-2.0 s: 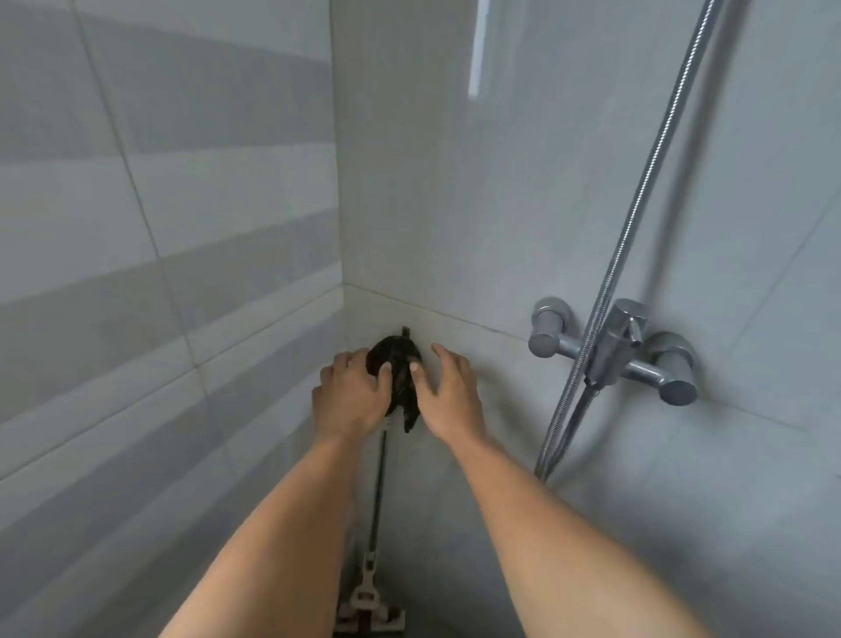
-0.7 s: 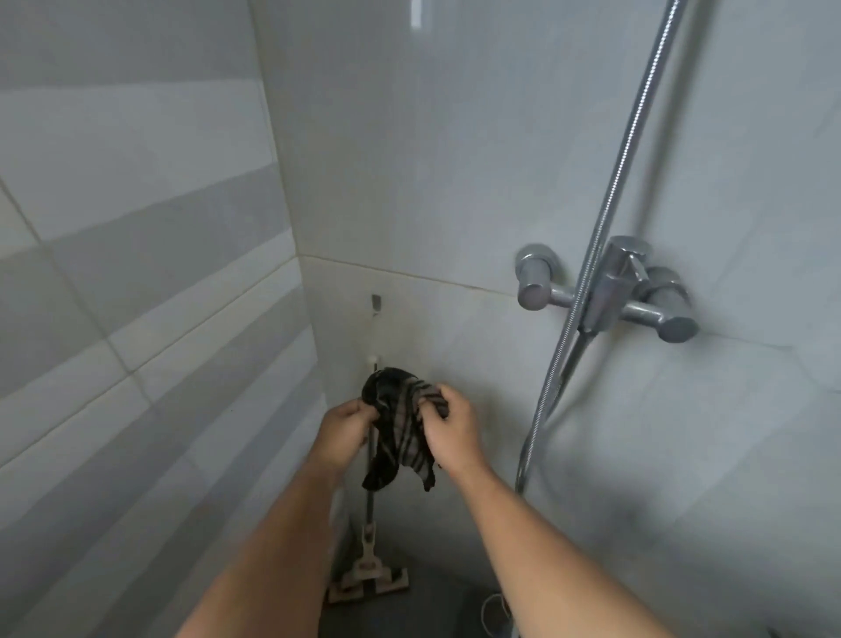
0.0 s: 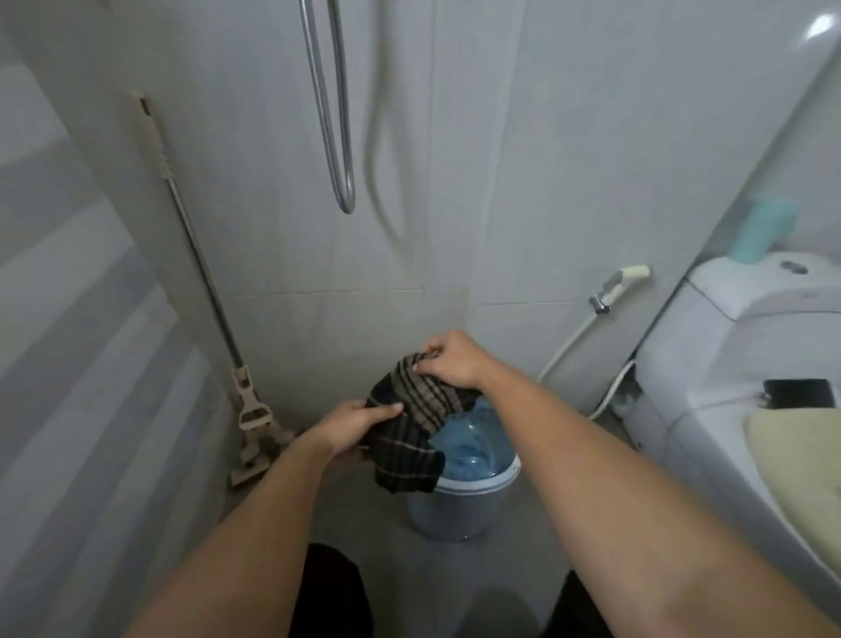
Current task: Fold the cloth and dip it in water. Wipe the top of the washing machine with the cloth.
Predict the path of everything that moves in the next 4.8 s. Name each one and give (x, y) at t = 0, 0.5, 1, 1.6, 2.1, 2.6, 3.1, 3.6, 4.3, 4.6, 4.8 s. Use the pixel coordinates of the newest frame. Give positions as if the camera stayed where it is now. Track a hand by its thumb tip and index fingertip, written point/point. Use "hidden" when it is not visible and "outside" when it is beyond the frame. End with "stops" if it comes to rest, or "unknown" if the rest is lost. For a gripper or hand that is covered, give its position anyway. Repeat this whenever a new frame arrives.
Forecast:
dark plaid cloth: (413, 418) (463, 451) (440, 442) (449, 436) (488, 453) (463, 443) (457, 452) (437, 378) (413, 368) stops
left hand: (408, 408)/(402, 418) (417, 402)/(445, 414) (424, 379)/(452, 406) (410, 394)/(424, 376) (461, 456)/(454, 441) (449, 420)/(443, 413) (427, 414)/(441, 419) (383, 436)/(388, 438) (397, 435)/(400, 425) stops
right hand: (415, 371)/(426, 375) (444, 439)/(457, 436) (462, 442)/(474, 376) (465, 400)/(462, 403) (472, 416)/(470, 441) (458, 416)/(451, 410) (451, 420)/(446, 425) (429, 357)/(436, 353) (416, 377)/(420, 360) (417, 370)/(420, 356) (420, 373)/(423, 364)

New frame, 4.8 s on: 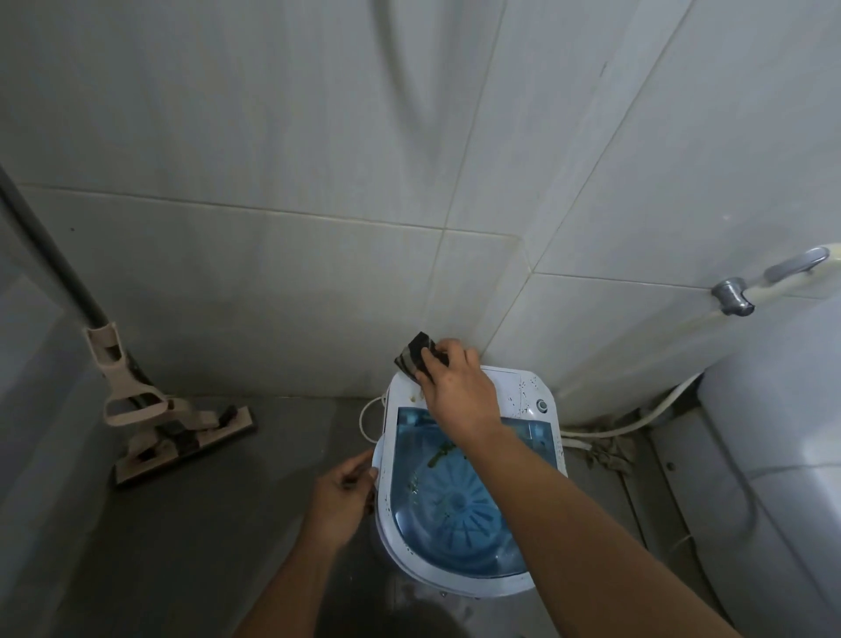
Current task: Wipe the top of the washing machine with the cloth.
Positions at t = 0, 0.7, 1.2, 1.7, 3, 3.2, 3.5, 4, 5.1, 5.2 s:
dark plaid cloth: (417, 357) (431, 357) (442, 363) (444, 371) (481, 375) (504, 397) (462, 352) (423, 331) (441, 366) (413, 395)
right hand: (422, 375)/(427, 356) (433, 371)/(438, 363) (447, 372)/(448, 368) (473, 404)/(462, 385) (482, 392)/(485, 383) (508, 406)/(513, 393) (469, 366)/(468, 361) (430, 343)/(429, 335) (442, 388)/(439, 378) (418, 413)/(414, 401)

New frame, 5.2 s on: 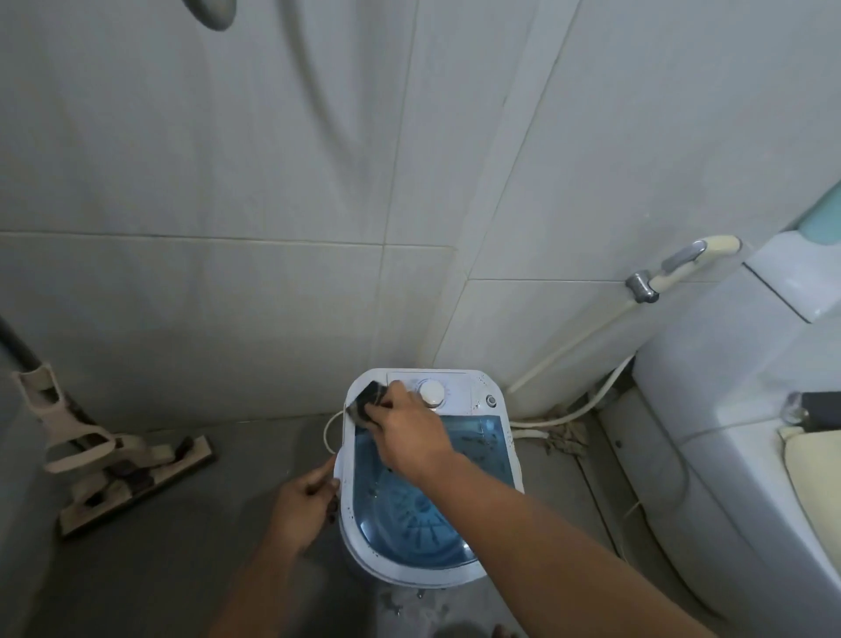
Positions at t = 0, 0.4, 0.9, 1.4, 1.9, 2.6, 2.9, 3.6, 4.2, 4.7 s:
dark plaid cloth: (367, 404) (486, 374) (493, 362) (498, 359) (459, 388) (478, 384) (456, 405) (514, 433) (533, 445) (527, 498)
right hand: (373, 421)/(369, 409) (487, 382)/(488, 370) (491, 373)/(492, 362) (497, 367)/(498, 356) (460, 405)/(453, 392) (482, 392)/(476, 379) (463, 422)/(453, 408) (512, 438)/(513, 423) (535, 435)/(537, 426) (520, 513)/(524, 494)

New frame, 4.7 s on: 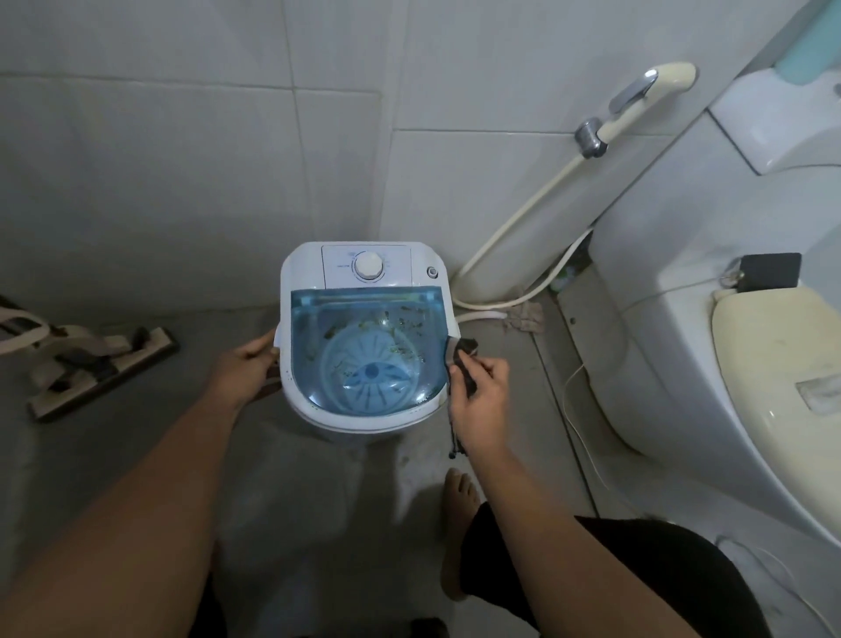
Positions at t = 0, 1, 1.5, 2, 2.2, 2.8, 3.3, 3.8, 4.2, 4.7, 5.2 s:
dark plaid cloth: (461, 358) (414, 396) (320, 402) (288, 372) (270, 338) (275, 303) (291, 398) (318, 327) (352, 286) (433, 280) (347, 311)
right hand: (454, 370)/(460, 354) (406, 418)/(410, 396) (317, 431)/(315, 405) (290, 399)/(286, 384) (268, 349)/(270, 343) (289, 318)/(287, 312) (307, 414)/(293, 402) (326, 353)/(313, 333) (353, 297)/(353, 286) (431, 289)/(436, 277) (342, 332)/(345, 316)

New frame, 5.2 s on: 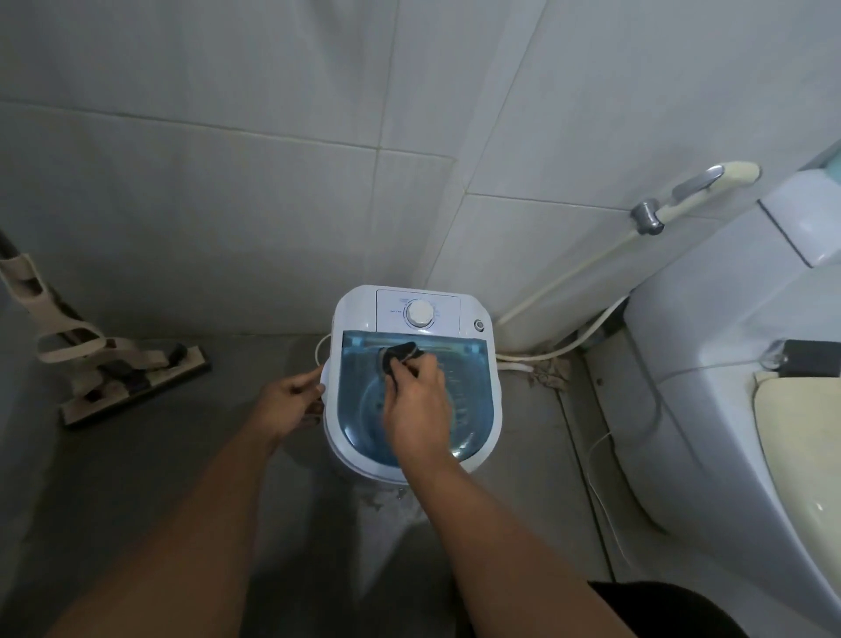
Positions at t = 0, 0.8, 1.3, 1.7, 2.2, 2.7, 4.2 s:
dark plaid cloth: (398, 358) (433, 382) (481, 399) (370, 425) (468, 437) (437, 376) (377, 266)
right hand: (392, 379)/(394, 362) (422, 400)/(428, 384) (474, 412)/(480, 396) (358, 450)/(357, 428) (456, 459)/(461, 437) (436, 396)/(438, 377) (378, 279)/(376, 270)

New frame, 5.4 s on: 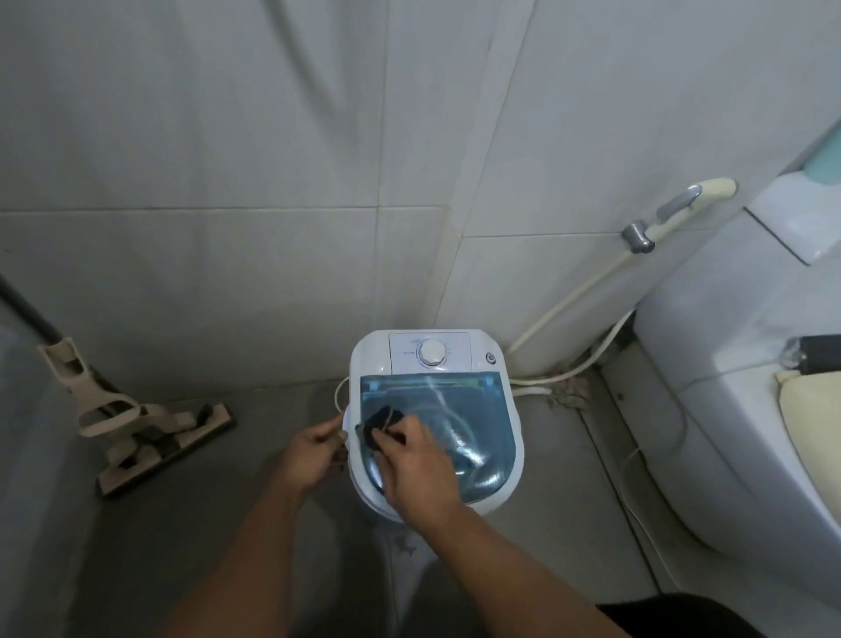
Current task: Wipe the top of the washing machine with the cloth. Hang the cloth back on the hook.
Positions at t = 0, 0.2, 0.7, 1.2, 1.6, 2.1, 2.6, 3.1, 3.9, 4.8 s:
dark plaid cloth: (380, 426) (433, 429) (471, 484) (361, 443) (363, 323) (339, 419) (368, 333) (353, 452) (339, 464) hidden
left hand: (345, 433)/(351, 414) (345, 435)/(348, 414) (343, 435)/(350, 416) (344, 433)/(351, 414) (344, 431)/(348, 415) (343, 441)/(350, 430) (344, 433)/(349, 416) (342, 445)/(352, 426) (281, 424)/(310, 385) unknown
right hand: (376, 455)/(371, 431) (441, 453)/(435, 430) (466, 513)/(466, 485) (355, 471)/(350, 450) (361, 333)/(362, 326) (349, 440)/(339, 426) (374, 355)/(371, 344) (357, 482)/(343, 466) (334, 413)/(348, 369) unknown

